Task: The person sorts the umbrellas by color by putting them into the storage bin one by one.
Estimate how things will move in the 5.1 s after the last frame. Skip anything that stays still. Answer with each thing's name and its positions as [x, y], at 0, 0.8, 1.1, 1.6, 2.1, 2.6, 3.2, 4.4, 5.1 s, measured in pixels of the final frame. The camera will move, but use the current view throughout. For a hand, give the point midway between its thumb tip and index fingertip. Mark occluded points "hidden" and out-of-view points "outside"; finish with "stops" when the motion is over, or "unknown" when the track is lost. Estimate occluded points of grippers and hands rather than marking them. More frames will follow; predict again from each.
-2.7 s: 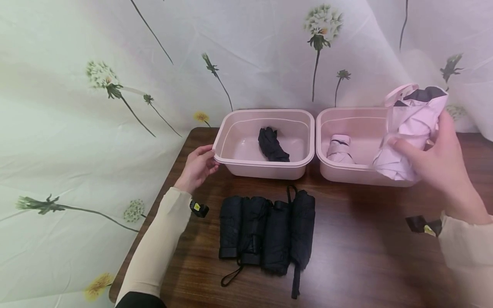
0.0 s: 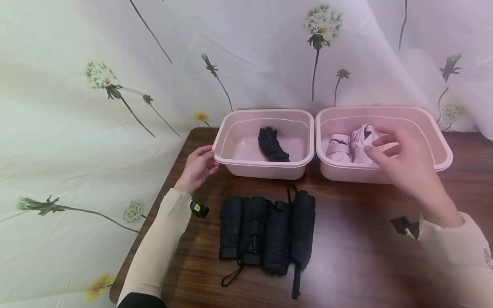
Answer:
black folded umbrella: [303, 228] [303, 228] [302, 229] [300, 226] [304, 227] [307, 225] [306, 223] [310, 220] [315, 207]
right hand: [361, 139] [302, 196] [296, 201] [291, 208] [293, 208] [293, 209] [294, 209] [297, 202] [301, 188]

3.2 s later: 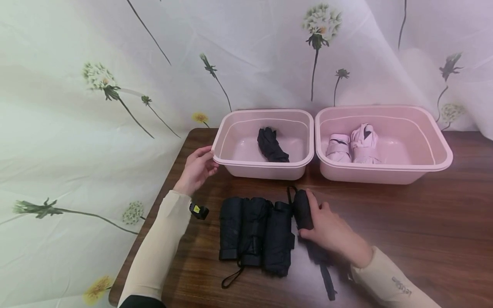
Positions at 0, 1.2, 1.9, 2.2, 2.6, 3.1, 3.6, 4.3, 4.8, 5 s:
black folded umbrella: [307, 224] [310, 221] [315, 208] [318, 201] [323, 186] [325, 157] [323, 134] [316, 118] [309, 118] [306, 117]
right hand: [294, 209] [296, 203] [301, 189] [304, 182] [310, 167] [314, 139] [316, 121] [306, 107] [300, 107] [297, 107]

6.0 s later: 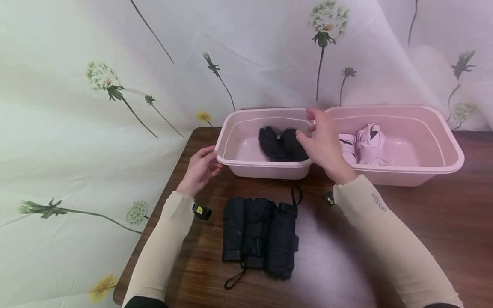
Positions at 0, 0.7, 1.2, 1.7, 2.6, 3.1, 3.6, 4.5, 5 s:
black folded umbrella: [282, 240] [282, 240] [282, 240] [281, 243] [283, 240] [291, 237] [294, 235] stops
right hand: [294, 120] [283, 135] [270, 190] [265, 218] [265, 227] [271, 225] [275, 226] stops

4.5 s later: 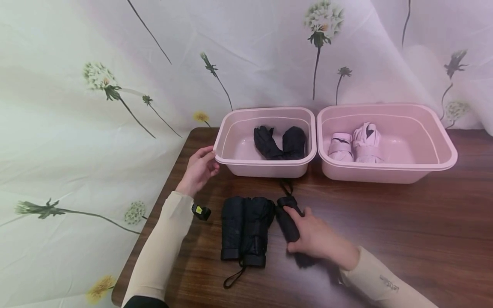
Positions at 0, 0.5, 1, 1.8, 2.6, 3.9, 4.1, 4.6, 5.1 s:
black folded umbrella: [293, 231] [293, 231] [293, 229] [294, 207] [295, 160] [276, 126] [271, 127] [269, 129] [248, 149]
right hand: [275, 226] [276, 227] [279, 226] [279, 205] [285, 157] [270, 127] [266, 127] [262, 128] [259, 134]

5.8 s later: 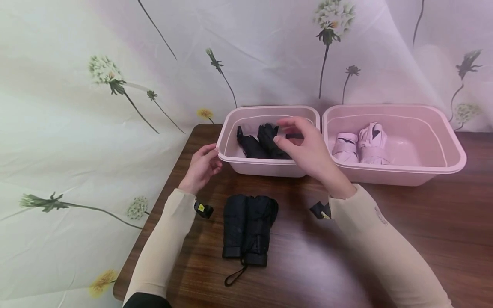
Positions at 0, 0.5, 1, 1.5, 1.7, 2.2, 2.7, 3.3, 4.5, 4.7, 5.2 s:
black folded umbrella: [259, 231] [259, 231] [259, 231] [259, 231] [256, 230] [255, 230] [258, 230] [269, 227] stops
right hand: [267, 131] [267, 144] [255, 169] [243, 202] [242, 209] [239, 214] [239, 216] [249, 217] [250, 216] stops

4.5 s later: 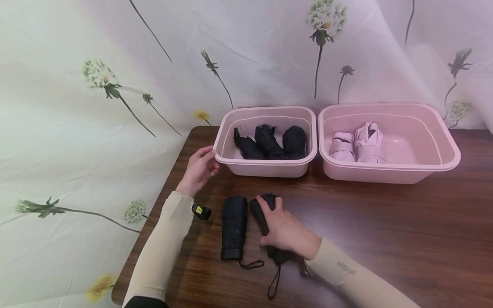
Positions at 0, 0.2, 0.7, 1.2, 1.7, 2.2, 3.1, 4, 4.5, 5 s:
black folded umbrella: [268, 228] [268, 228] [267, 225] [265, 215] [262, 203] [271, 179] [292, 154] [307, 127] [309, 118] [303, 117]
right hand: [248, 217] [249, 216] [249, 213] [247, 204] [245, 194] [259, 171] [284, 142] [305, 119] [304, 112] [297, 111]

